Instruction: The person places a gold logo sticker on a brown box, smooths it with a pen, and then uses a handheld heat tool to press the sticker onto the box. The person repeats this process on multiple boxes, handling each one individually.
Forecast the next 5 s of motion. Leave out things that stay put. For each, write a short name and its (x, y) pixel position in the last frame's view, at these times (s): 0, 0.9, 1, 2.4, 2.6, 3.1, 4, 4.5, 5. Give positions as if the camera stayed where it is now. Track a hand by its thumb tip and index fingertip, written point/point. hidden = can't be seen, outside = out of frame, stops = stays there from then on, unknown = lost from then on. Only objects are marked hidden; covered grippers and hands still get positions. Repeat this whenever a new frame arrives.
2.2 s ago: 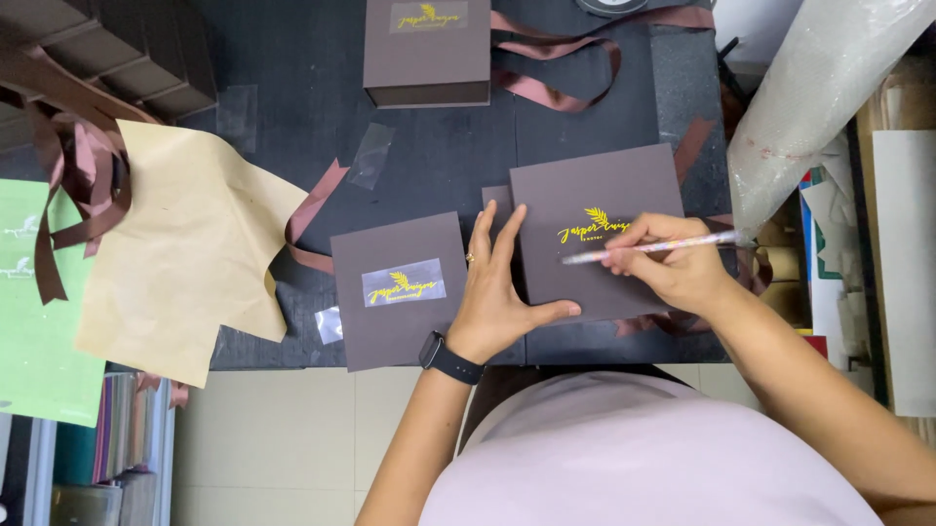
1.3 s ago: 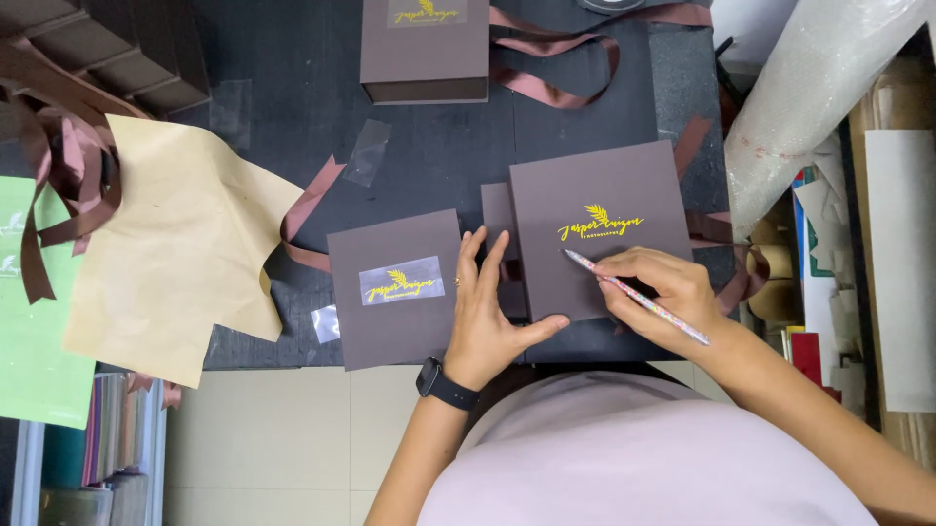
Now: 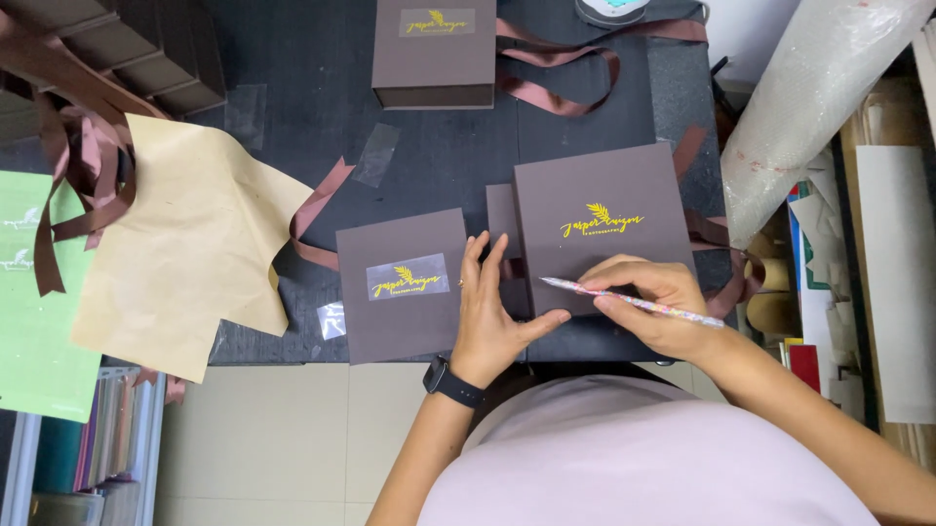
patterned pen: (632, 301) (640, 278) (640, 277) (687, 138) (700, 118) (614, 54) (577, 119) stops
tan paper sheet: (187, 241) (187, 241) (187, 241) (187, 241) (187, 241) (187, 241) (182, 237) (172, 244) (412, 150)
brown box with gold logo: (604, 229) (602, 229) (602, 229) (604, 234) (606, 235) (606, 235) (613, 248) (583, 221) (583, 221)
left hand: (569, 319)/(505, 234) (569, 318)/(505, 236) (568, 319)/(506, 236) (566, 318)/(506, 236) (555, 248)/(525, 195) (455, 155)/(459, 146) (271, 243)/(250, 201) (198, 256)/(164, 198) (487, 159)/(480, 152)
right hand: (593, 292)/(589, 287) (601, 262)/(598, 255) (602, 263)/(596, 257) (634, 147)/(632, 156) (634, 138)/(628, 133) (608, 75)/(616, 81) (670, 242)/(688, 183) (648, 204)/(675, 138) (656, 94)/(618, 57)

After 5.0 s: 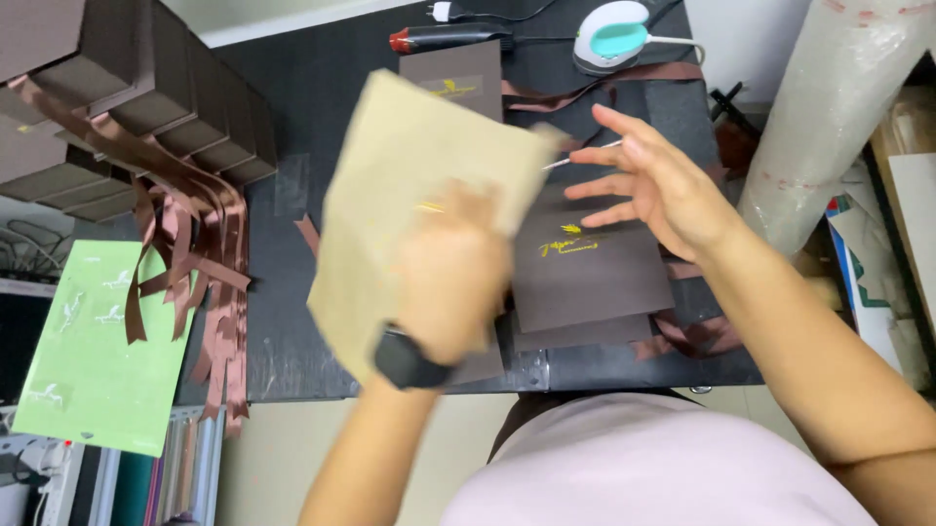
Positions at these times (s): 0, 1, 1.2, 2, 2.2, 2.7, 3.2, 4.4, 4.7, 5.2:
tan paper sheet: (409, 219) (675, 244) (685, 230) (611, 223) (594, 243) (547, 292) (527, 312) (541, 305) (543, 302) (584, 286)
white and teal mini iron: (613, 37) (613, 37) (613, 37) (622, 39) (620, 90) (577, 248) (611, 228) (621, 229) (590, 252) (570, 232)
left hand: (484, 213)/(479, 207) (603, 295)/(565, 240) (584, 287)/(553, 237) (583, 282)/(528, 227) (581, 287)/(526, 230) (576, 299)/(514, 230) (568, 299)/(509, 230) (570, 299)/(511, 231) (570, 299)/(510, 230) (573, 296)/(501, 226)
right hand: (628, 146)/(597, 116) (777, 289)/(742, 213) (799, 267)/(766, 188) (590, 43)/(623, 17) (593, 103)/(628, 81) (552, 258)/(585, 231) (581, 234)/(618, 212) (583, 234)/(624, 210) (561, 258)/(599, 233) (537, 252)/(566, 222)

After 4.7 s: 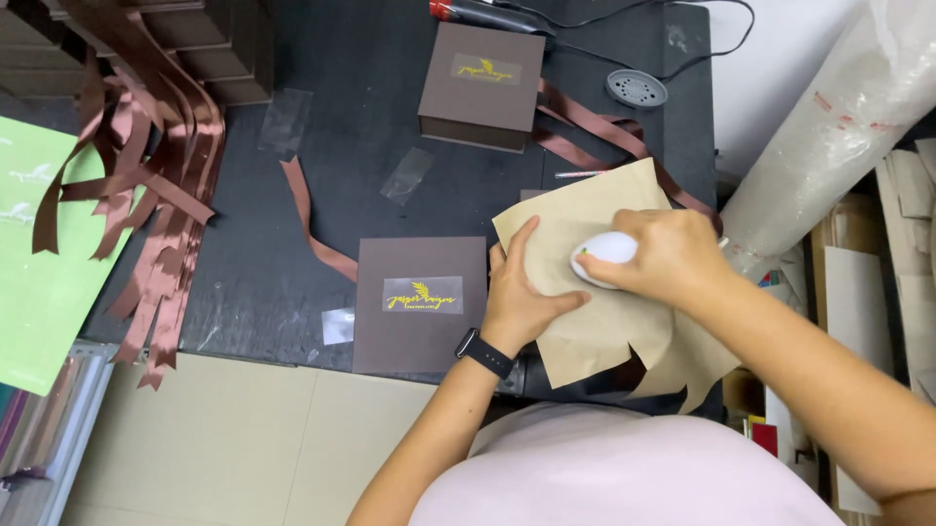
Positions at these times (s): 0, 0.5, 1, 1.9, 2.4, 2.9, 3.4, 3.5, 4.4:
tan paper sheet: (611, 289) (628, 286) (634, 288) (631, 278) (677, 280) (703, 264) (689, 293) (693, 295) (708, 314)
white and teal mini iron: (614, 259) (608, 233) (613, 240) (633, 264) (658, 75) (667, 74) (677, 72) stops
brown box with gold logo: hidden hidden hidden hidden (600, 232) (600, 232) (621, 233) (614, 239) (613, 244)
left hand: (589, 300)/(537, 219) (594, 298)/(530, 212) (600, 310)/(532, 215) (589, 307)/(505, 251) (587, 310)/(594, 307) (627, 333)/(629, 332) (618, 325)/(593, 260) (609, 315)/(572, 238) (654, 309)/(626, 231)
right hand: (584, 258)/(624, 242) (562, 247)/(597, 224) (574, 261)/(606, 239) (594, 274)/(621, 251) (643, 83)/(664, 64) unknown

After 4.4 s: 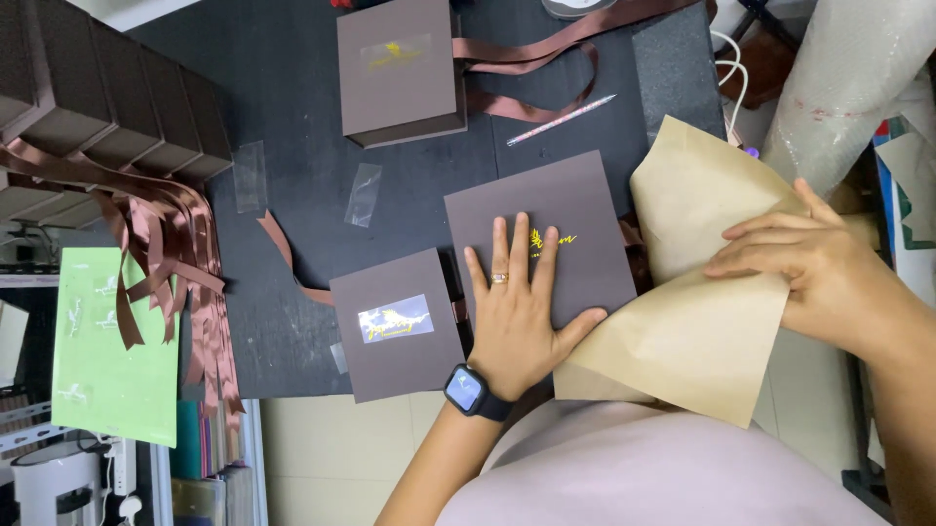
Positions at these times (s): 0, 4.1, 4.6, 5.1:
tan paper sheet: (695, 285) hidden (549, 145) (482, 173)
left hand: (605, 310)/(554, 228) (561, 383)/(544, 303) (353, 151)/(346, 155) (351, 128)/(344, 137)

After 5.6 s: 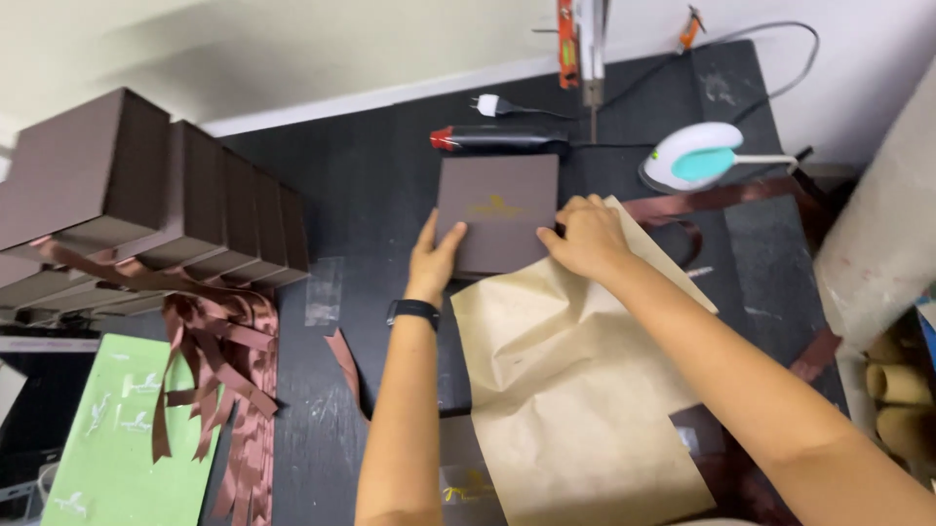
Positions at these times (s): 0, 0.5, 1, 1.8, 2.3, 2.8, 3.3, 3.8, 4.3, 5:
tan paper sheet: (578, 373) (578, 368) (563, 254) (509, 304) stops
brown box with gold logo: (497, 212) (351, 242) outside (668, 494) (659, 509) (659, 515) (656, 514) (656, 516) (661, 524) outside
clear logo transfer film: (496, 209) (347, 232) (640, 483) (632, 429) (636, 422) (632, 427) (651, 440) (658, 433) (665, 434) (672, 432)
left hand: (462, 217)/(437, 209) (324, 291)/(277, 271) outside/(516, 453) (641, 515)/(578, 410) (639, 522)/(579, 414) (640, 521)/(578, 411) (640, 517)/(579, 408) (640, 514)/(578, 408) (641, 513)/(579, 408) (639, 506)/(584, 411)
right hand: (542, 230)/(556, 220) (583, 274)/(591, 262) (636, 196)/(630, 186) (624, 417)/(611, 404) (624, 413)/(619, 407) (637, 440)/(621, 423) (636, 440)/(633, 445) (677, 448)/(668, 454) (686, 451)/(676, 454) (693, 458)/(679, 459)

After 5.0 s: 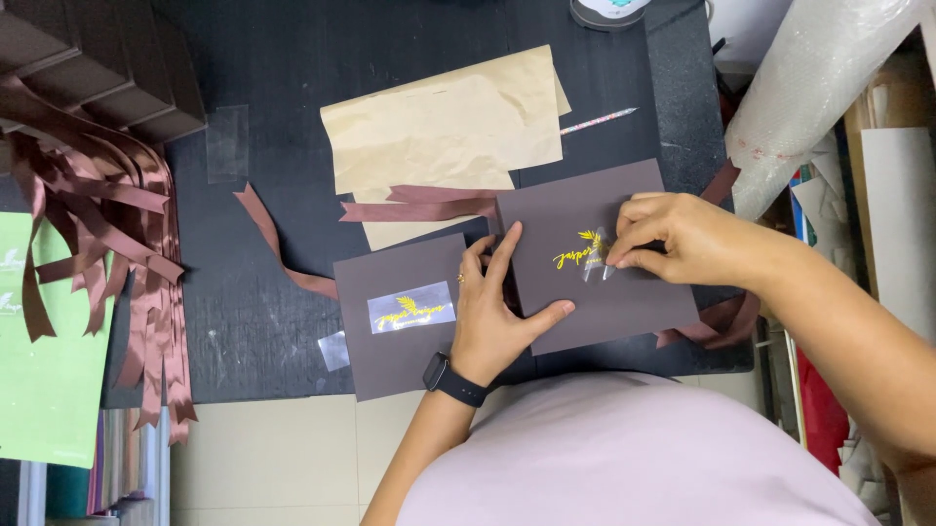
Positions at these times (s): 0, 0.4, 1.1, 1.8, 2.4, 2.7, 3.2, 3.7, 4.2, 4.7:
tan paper sheet: (443, 131) (443, 131) (443, 131) (443, 131) (444, 132) (433, 112) (559, 203) (558, 209) (545, 217) (530, 240)
white and teal mini iron: (610, 9) (610, 9) (610, 9) (610, 9) (610, 9) (610, 9) (610, 9) outside (645, 93) (606, 239)
brown box with gold logo: (597, 257) (600, 259) (602, 264) (594, 257) (649, 237) stops
clear logo transfer film: (600, 262) (586, 259) (584, 248) (572, 246) (593, 253) (593, 253) hidden hidden hidden hidden
left hand: (569, 307)/(520, 226) (572, 307)/(562, 266) (568, 270)/(563, 259) (561, 277)/(563, 267) (379, 169)/(360, 154) (435, 141)/(381, 91) (535, 262)/(539, 270) (587, 269)/(570, 225) (580, 286)/(550, 206) (578, 300)/(539, 201)
right hand: (618, 264)/(606, 267) (583, 262)/(583, 251) (600, 267)/(599, 260) (584, 274)/(584, 268) (539, 109)/(532, 100) (500, 76)/(486, 46) (665, 205)/(642, 171) outside (622, 110)/(652, 63) (560, 260)/(598, 222)

